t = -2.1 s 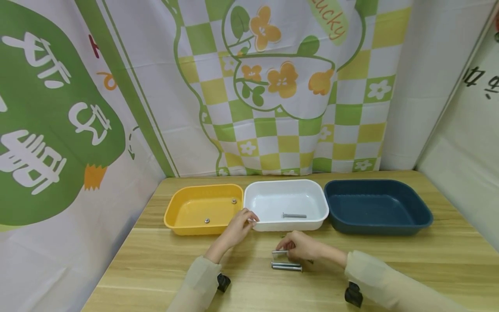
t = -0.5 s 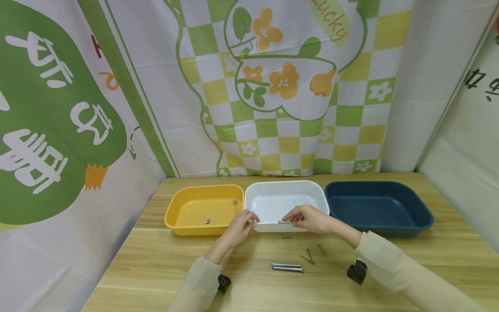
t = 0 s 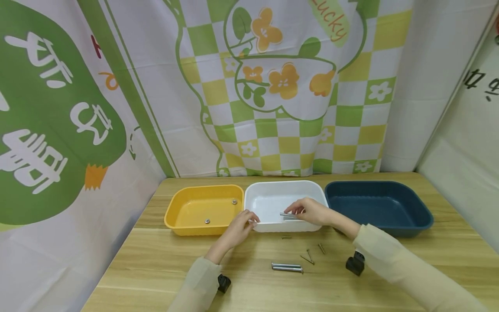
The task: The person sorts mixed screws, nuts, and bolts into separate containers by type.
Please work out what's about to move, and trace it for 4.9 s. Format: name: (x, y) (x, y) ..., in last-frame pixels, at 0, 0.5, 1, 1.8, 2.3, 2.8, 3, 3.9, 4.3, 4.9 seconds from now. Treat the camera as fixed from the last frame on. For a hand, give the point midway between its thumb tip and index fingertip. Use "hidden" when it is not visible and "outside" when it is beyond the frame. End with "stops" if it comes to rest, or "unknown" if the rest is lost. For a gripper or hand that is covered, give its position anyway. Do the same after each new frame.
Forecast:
long silver bolt: (292, 215) (292, 209) (293, 207) (294, 205) (295, 206) (289, 200) stops
right hand: (293, 214) (293, 208) (294, 205) (296, 204) (295, 204) (294, 202) (295, 204) (292, 217) (292, 225) (291, 239)

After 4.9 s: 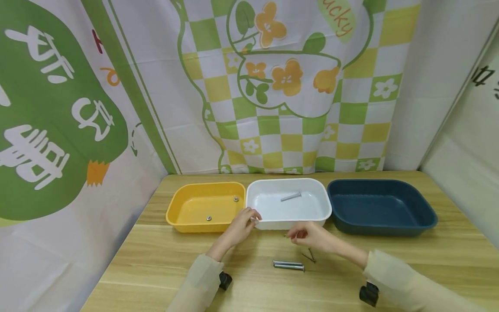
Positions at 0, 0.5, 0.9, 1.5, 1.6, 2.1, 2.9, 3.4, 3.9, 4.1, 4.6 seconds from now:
long silver bolt: (288, 263) (288, 263) (288, 263) (288, 263) (288, 263) (286, 262) (286, 260) (286, 259) (286, 259) (286, 256) (286, 250)
right hand: (293, 238) (292, 247) (291, 252) (289, 257) (289, 258) (288, 259) (288, 257) (286, 258) (286, 257) (286, 254) (288, 248)

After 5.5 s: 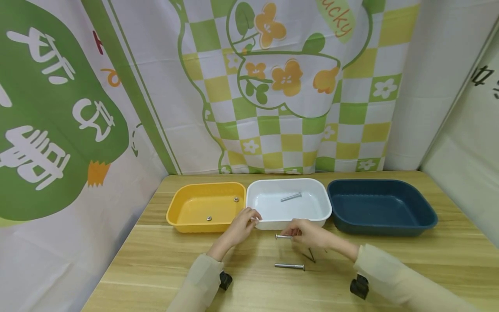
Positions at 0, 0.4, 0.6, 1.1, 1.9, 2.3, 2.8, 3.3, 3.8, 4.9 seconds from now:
long silver bolt: (288, 237) (288, 230) (289, 225) (290, 217) (292, 210) (293, 209) (294, 207) (299, 218) hidden hidden
right hand: (290, 236) (290, 230) (290, 225) (292, 216) (294, 209) (294, 207) (295, 206) (295, 205) (295, 207) (296, 221)

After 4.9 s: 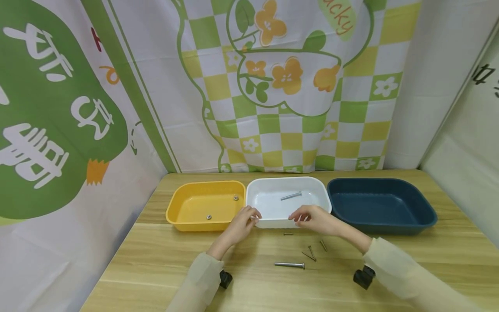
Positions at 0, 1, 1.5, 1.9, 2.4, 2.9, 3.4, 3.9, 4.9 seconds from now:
right hand: (296, 220) (294, 248) (293, 256) (293, 260) (293, 262) (293, 262) (293, 263) (292, 264) (294, 258)

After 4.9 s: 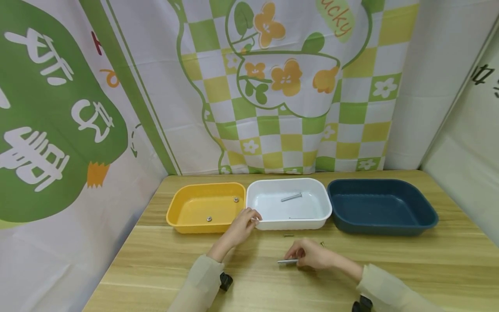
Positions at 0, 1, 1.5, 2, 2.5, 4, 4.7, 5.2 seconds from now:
long silver bolt: (291, 261) (293, 246) (293, 238) (294, 229) (294, 221) (295, 205) (307, 211) (307, 211)
right hand: (295, 260) (299, 244) (298, 238) (299, 229) (299, 220) (299, 204) (299, 202) (305, 203)

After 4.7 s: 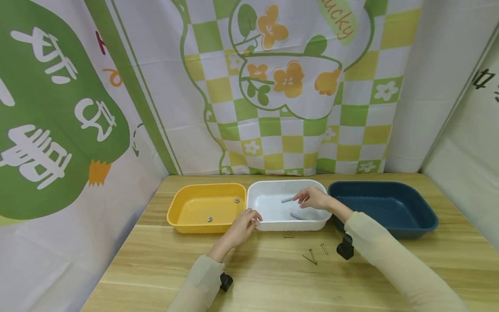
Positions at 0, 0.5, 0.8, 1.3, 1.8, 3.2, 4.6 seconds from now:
left hand: (263, 221) (264, 221) (266, 220) (277, 221) (295, 233) (315, 256) (313, 259)
right hand: (300, 203) (306, 205) (313, 206) (327, 209) (347, 214) (396, 222) (399, 227)

